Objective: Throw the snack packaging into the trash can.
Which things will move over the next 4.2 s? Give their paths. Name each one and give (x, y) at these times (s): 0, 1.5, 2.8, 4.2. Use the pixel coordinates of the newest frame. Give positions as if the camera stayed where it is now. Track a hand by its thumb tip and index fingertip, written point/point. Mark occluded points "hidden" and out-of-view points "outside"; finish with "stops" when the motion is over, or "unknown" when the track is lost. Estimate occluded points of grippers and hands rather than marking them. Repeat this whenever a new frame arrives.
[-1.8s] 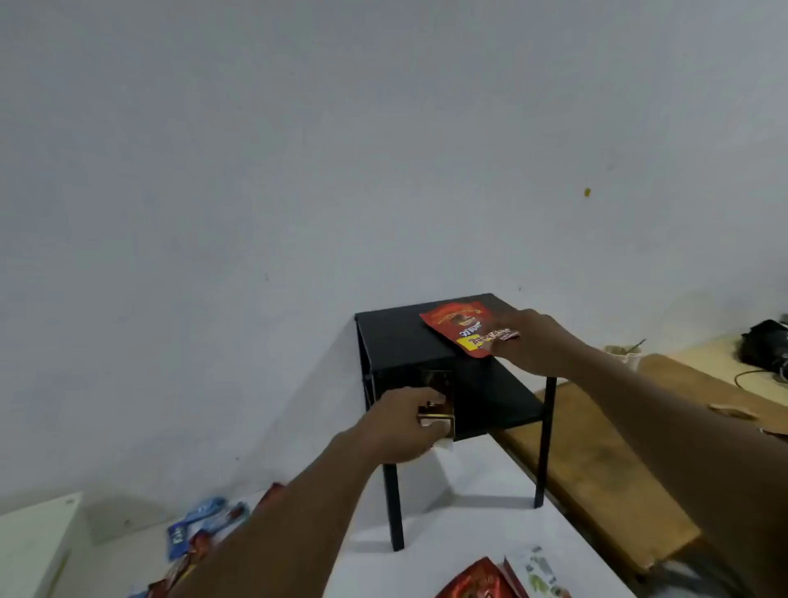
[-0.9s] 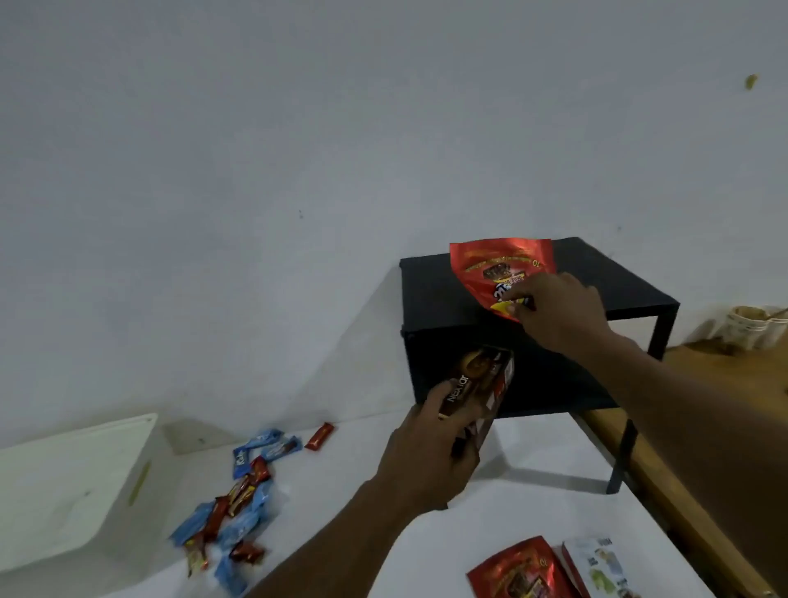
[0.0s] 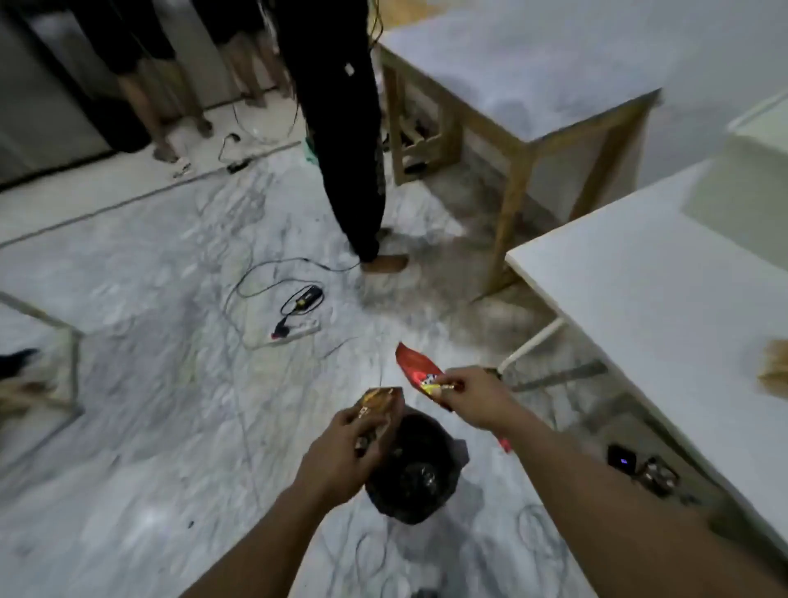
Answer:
red snack pouch: outside outside outside (398, 452)
white and red snack box: outside outside outside (419, 456)
left hand: (390, 440)/(390, 414) outside outside (407, 490)/(412, 465)

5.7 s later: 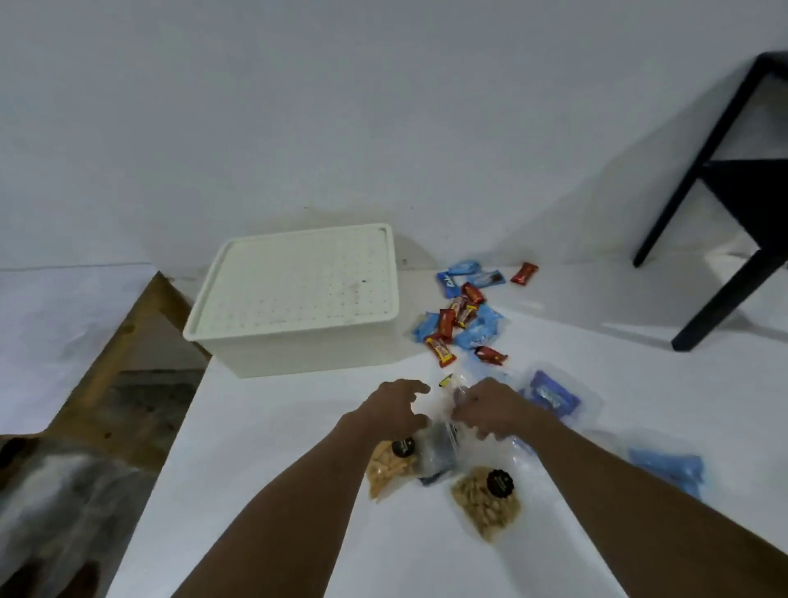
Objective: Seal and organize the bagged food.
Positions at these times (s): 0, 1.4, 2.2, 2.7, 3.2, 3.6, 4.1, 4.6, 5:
clear bag of orange snacks: (392, 461) (444, 316) (472, 314) (570, 310) (600, 282) (587, 274) (583, 280) (562, 285) (566, 265)
left hand: (432, 422)/(426, 390) (454, 270)/(453, 278) (465, 239)/(472, 263) (542, 247)/(543, 263) (582, 242)/(585, 244) (582, 228)/(581, 252) (581, 249)/(587, 257) (546, 260)/(548, 263) (551, 245)/(543, 241)
right hand: (453, 415)/(468, 422) (479, 272)/(475, 276) (484, 258)/(492, 267) (561, 252)/(566, 256) (611, 214)/(605, 236) (598, 217)/(599, 238) (592, 222)/(584, 240) (589, 236)/(585, 244) (583, 248)/(586, 245)

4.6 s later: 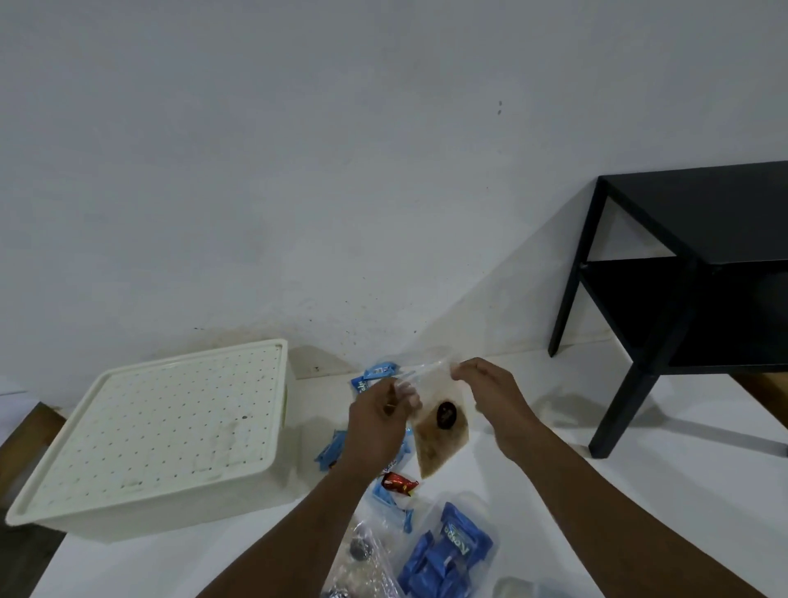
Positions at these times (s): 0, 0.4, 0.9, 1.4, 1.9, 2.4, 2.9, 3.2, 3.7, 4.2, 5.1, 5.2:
clear bag of orange snacks: (437, 422) (453, 399) (483, 378) (481, 357) stops
clear bag of pink snacks: (359, 562) hidden hidden hidden (358, 557) (317, 462) (288, 459) (274, 460) (280, 470) (285, 470) (284, 472) (294, 460)
left hand: (414, 398)/(416, 401) (433, 368)/(423, 365) (468, 351)/(469, 339) (452, 377)/(446, 364) (349, 549)/(349, 523) (308, 425)/(304, 426) (303, 404)/(293, 409) (298, 404)/(291, 411) (311, 409)/(317, 415) (297, 409)/(303, 418) (319, 423)/(324, 429) (319, 429)/(321, 430)
right hand: (454, 370)/(452, 378) (465, 370)/(466, 366) (489, 343)/(488, 339) (474, 360)/(470, 361) (387, 532)/(392, 537) (349, 426)/(359, 434) (325, 409)/(326, 420) (311, 406)/(313, 414) (318, 409)/(318, 417) (340, 410)/(346, 420) (333, 400)/(330, 423) (341, 397)/(335, 415)

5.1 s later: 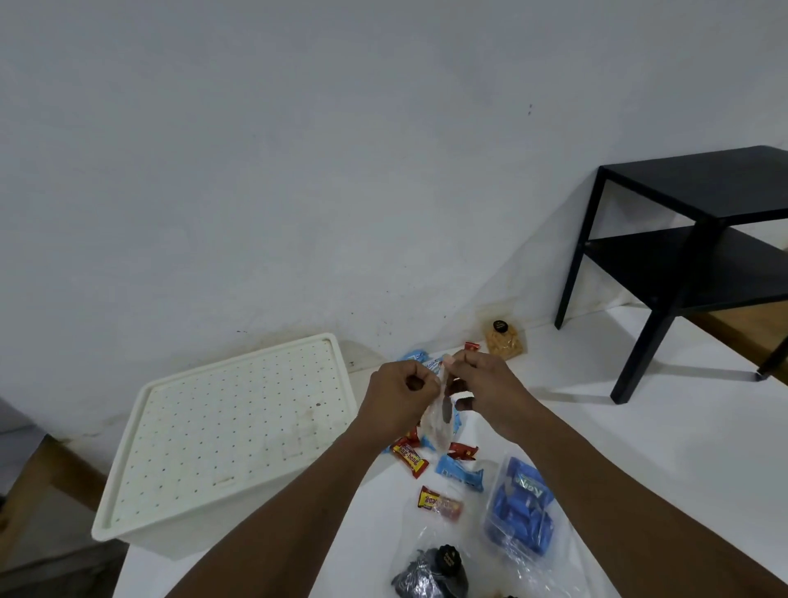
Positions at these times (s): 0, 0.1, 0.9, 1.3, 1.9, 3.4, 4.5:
clear bag of pink snacks: (440, 411) (445, 400) (474, 378) (508, 348) (505, 340) (502, 351) (502, 351)
clear bag of dark snacks: (432, 572) (432, 572) (432, 572) hidden hidden (449, 472) (435, 455)
left hand: (434, 379)/(439, 384) (434, 384)/(435, 385) (459, 392)/(461, 373) (488, 356)/(491, 341) (492, 350)/(486, 341) (433, 440)/(433, 443) (419, 421)/(426, 427)
right hand: (444, 358)/(442, 379) (448, 355)/(443, 372) (482, 346)/(483, 349) (524, 347)/(520, 343) (520, 334)/(514, 333) (466, 446)/(471, 451) (441, 425)/(446, 435)

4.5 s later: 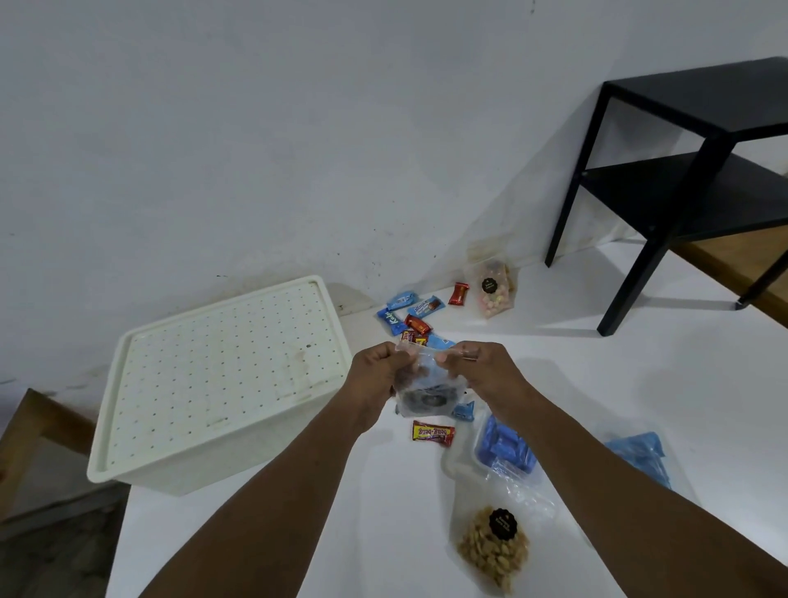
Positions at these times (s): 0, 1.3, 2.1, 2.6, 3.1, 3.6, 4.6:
clear bag of dark snacks: (430, 386) (443, 419) (458, 377) (489, 325) (482, 272) (467, 269) (464, 296)
clear bag of tan nuts: (496, 541) (496, 541) (496, 541) hidden hidden hidden (515, 528)
left hand: (413, 354)/(420, 360) (426, 366)/(432, 379) (437, 378)/(436, 366) (480, 347)/(470, 330) (459, 295)/(461, 285) (445, 290)/(445, 280) (512, 486)/(483, 459)
right hand: (436, 357)/(440, 366) (455, 349)/(448, 365) (467, 337)/(466, 347) (496, 293)/(493, 299) (484, 267)/(482, 268) (472, 261)/(466, 259) (529, 458)/(530, 452)

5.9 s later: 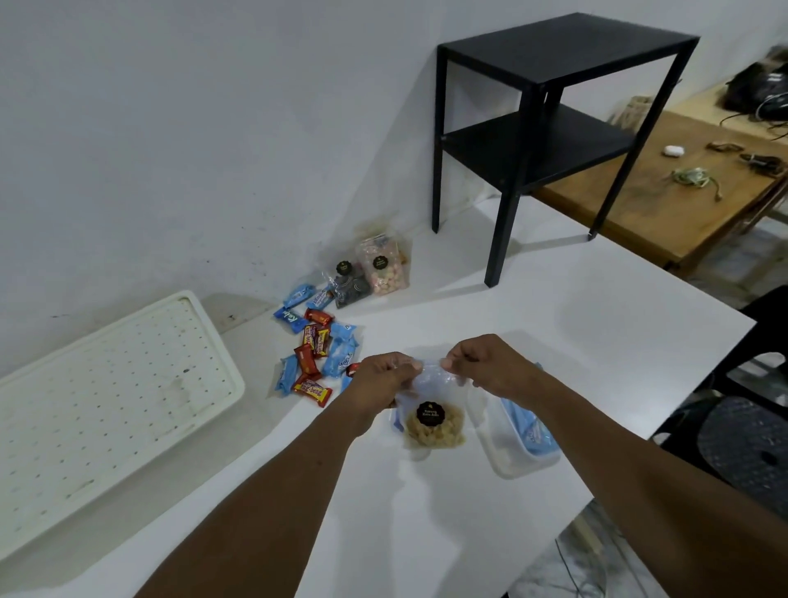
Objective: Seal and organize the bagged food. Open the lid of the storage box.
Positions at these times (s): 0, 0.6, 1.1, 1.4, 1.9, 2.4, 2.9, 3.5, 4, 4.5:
clear bag of tan nuts: (432, 413) (431, 392) (419, 377) (437, 392) (407, 378) (406, 326) (394, 298) (362, 277) (360, 291) (360, 291)
left hand: (420, 364)/(419, 372) (430, 353)/(425, 359) (400, 334)/(403, 352) (407, 357)/(414, 363) (404, 349)/(408, 352) (390, 346)/(395, 355) (377, 310)/(382, 298) (349, 279)/(344, 271) (303, 287)/(291, 276) (62, 451)/(35, 449)
right hand: (441, 360)/(449, 373) (447, 346)/(445, 361) (443, 329)/(443, 344) (415, 331)/(426, 341) (409, 325)/(417, 347) (419, 291)/(416, 304) (404, 276)/(397, 274) (370, 264)/(362, 261) (316, 250)/(307, 253) (179, 369)/(187, 356)

